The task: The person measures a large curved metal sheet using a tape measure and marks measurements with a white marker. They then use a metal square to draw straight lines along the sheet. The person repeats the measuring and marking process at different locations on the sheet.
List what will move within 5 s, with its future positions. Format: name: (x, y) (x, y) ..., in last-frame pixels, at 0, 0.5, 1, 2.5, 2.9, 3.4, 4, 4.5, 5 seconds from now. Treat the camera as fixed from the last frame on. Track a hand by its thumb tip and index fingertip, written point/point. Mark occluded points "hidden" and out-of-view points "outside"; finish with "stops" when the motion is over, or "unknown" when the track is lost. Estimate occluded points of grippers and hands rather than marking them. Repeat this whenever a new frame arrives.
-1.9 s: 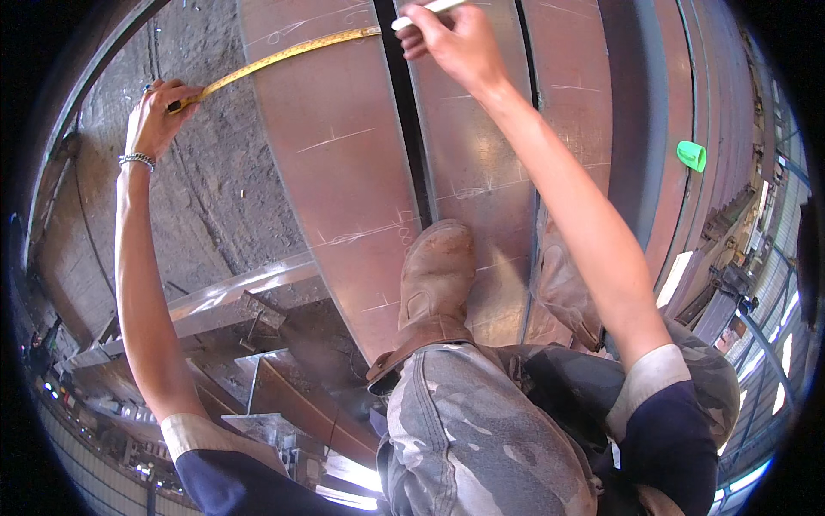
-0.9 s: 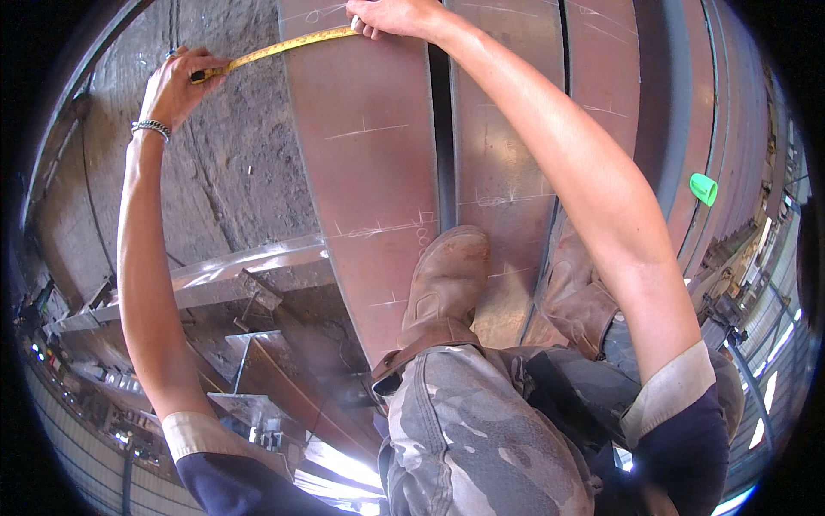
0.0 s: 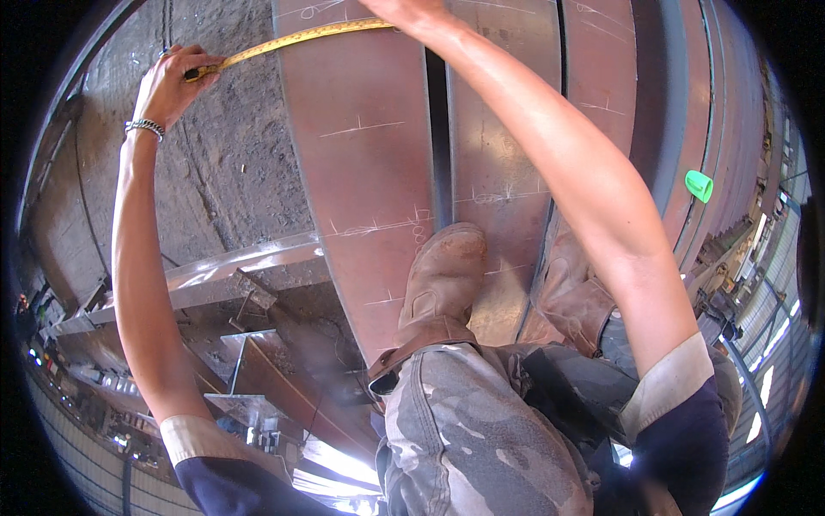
yellow tape measure: (276, 43) (295, 32) (292, 20) (285, 21) (285, 21) (286, 21) (272, 26) (251, 35) (248, 36)
left hand: (210, 76)/(214, 61) (210, 70)/(215, 54) (207, 63)/(212, 47) stops

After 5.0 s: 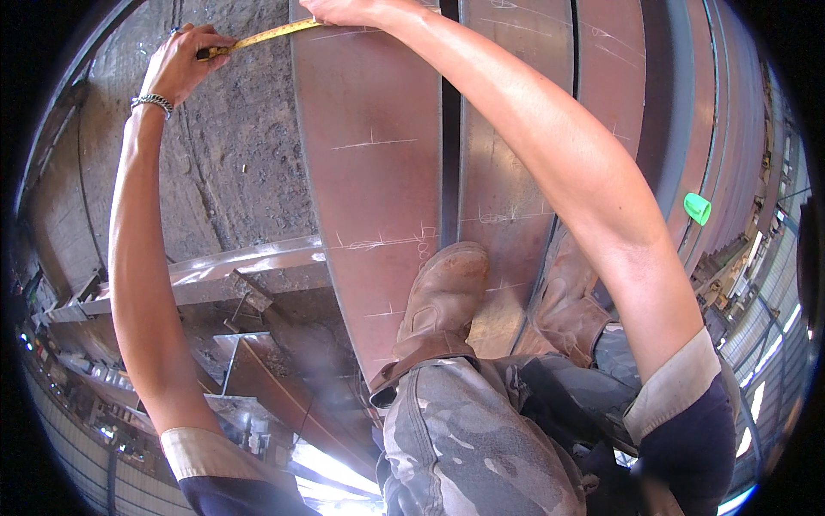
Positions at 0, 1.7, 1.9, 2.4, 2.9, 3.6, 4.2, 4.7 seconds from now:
yellow tape measure: (262, 36) hidden hidden hidden (454, 14) (495, 18) (511, 48) (492, 54)
white marker: hidden (710, 35) (704, 16) hidden (715, 70) hidden (760, 127) (623, 95)
right hand: outside (707, 29)/(700, 29) (699, 8)/(687, 7) unknown

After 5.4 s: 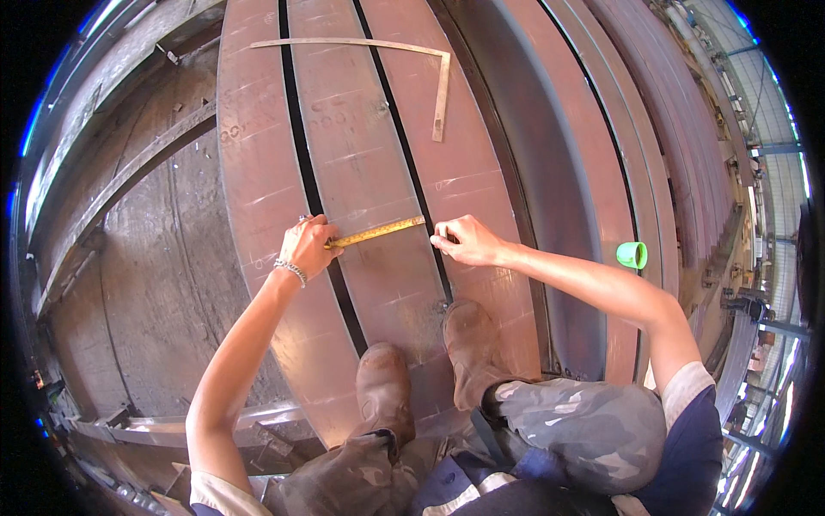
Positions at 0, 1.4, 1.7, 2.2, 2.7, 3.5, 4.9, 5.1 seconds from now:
yellow tape measure: (369, 233) (365, 233) (366, 233) (365, 233) (365, 233) (356, 239) (352, 244) (359, 241)
white marker: (440, 232) (443, 229) (441, 228) (435, 220) (434, 219) (397, 203) (382, 203) (384, 185)
right hand: (432, 239)/(447, 243) (433, 237)/(443, 240) (431, 236)/(441, 238) (426, 227)/(435, 231) (423, 225)/(434, 228) (387, 212)/(394, 218) (376, 215)/(382, 215) (371, 189)/(377, 186)

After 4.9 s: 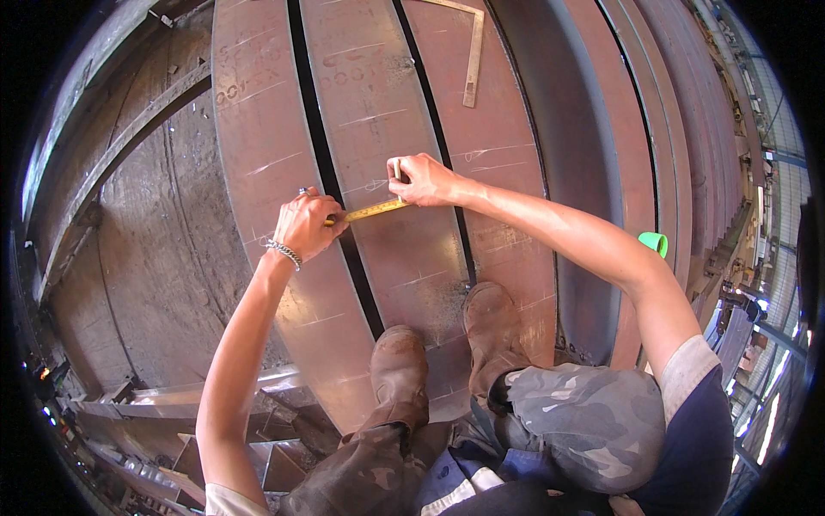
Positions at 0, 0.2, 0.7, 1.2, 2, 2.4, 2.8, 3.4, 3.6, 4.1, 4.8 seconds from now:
yellow tape measure: (363, 213) (371, 211) (378, 204) (373, 176) (372, 181) (370, 182) stops
white marker: (397, 170) (402, 152) (443, 137) (468, 129) (479, 130) (475, 132) (463, 132) (425, 147) (425, 147) (425, 147) (417, 123)
left hand: (342, 223)/(337, 215) (342, 223)/(337, 216) (339, 220)/(336, 214) (333, 198)/(327, 191) (331, 199)/(324, 191) (330, 200)/(324, 192) (330, 202)/(324, 194) stops
right hand: (390, 183)/(397, 183) (388, 156)/(394, 152) (428, 140)/(435, 139) (454, 128)/(459, 131) (464, 130)/(468, 133) (460, 132)/(465, 135) (449, 134)/(453, 136) (415, 149)/(422, 157) (415, 150)/(423, 158) (416, 150)/(422, 155) (402, 129)/(406, 131)

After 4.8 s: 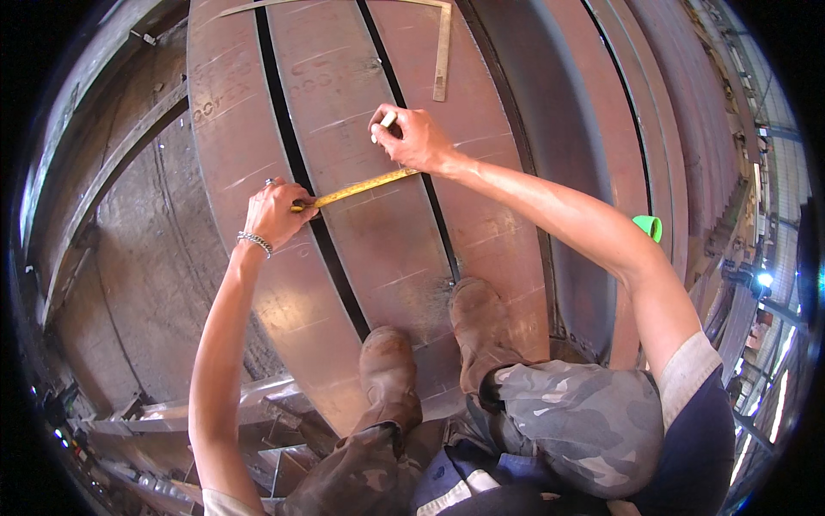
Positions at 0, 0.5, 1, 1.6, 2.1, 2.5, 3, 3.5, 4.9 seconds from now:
yellow tape measure: (351, 190) (329, 200) (334, 199) (334, 199) (354, 190) (361, 185) (354, 182) (406, 231) (442, 168)
white marker: (387, 121) (339, 163) (340, 160) (339, 161) (343, 117) (395, 95) (463, 72) (507, 71) (537, 85)
left hand: (313, 211)/(308, 204) (318, 209)/(314, 201) (321, 209)/(317, 202) (321, 208)/(317, 199) (321, 208)/(317, 199) (318, 206)/(314, 199) (316, 206)/(309, 197) (369, 248)/(362, 241) (401, 184)/(397, 178)
right hand: (372, 129)/(377, 131) (329, 176)/(340, 176) (329, 176)/(342, 175) (331, 177)/(342, 175) (326, 122)/(332, 120) (378, 100)/(384, 100) (449, 70)/(452, 75) (491, 65)/(492, 72) (524, 79)/(522, 85)

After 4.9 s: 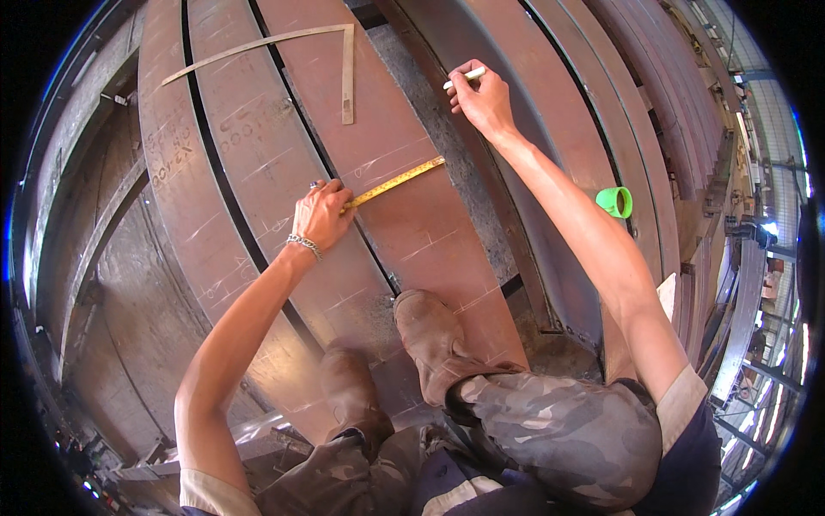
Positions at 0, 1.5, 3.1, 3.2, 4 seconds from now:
white marker: (468, 76) (403, 141) (390, 112) (391, 111) (417, 86)
right hand: (452, 73)/(452, 80) (394, 148)/(399, 154) (378, 127)/(385, 126) (378, 122)/(385, 122) (404, 91)/(406, 97)

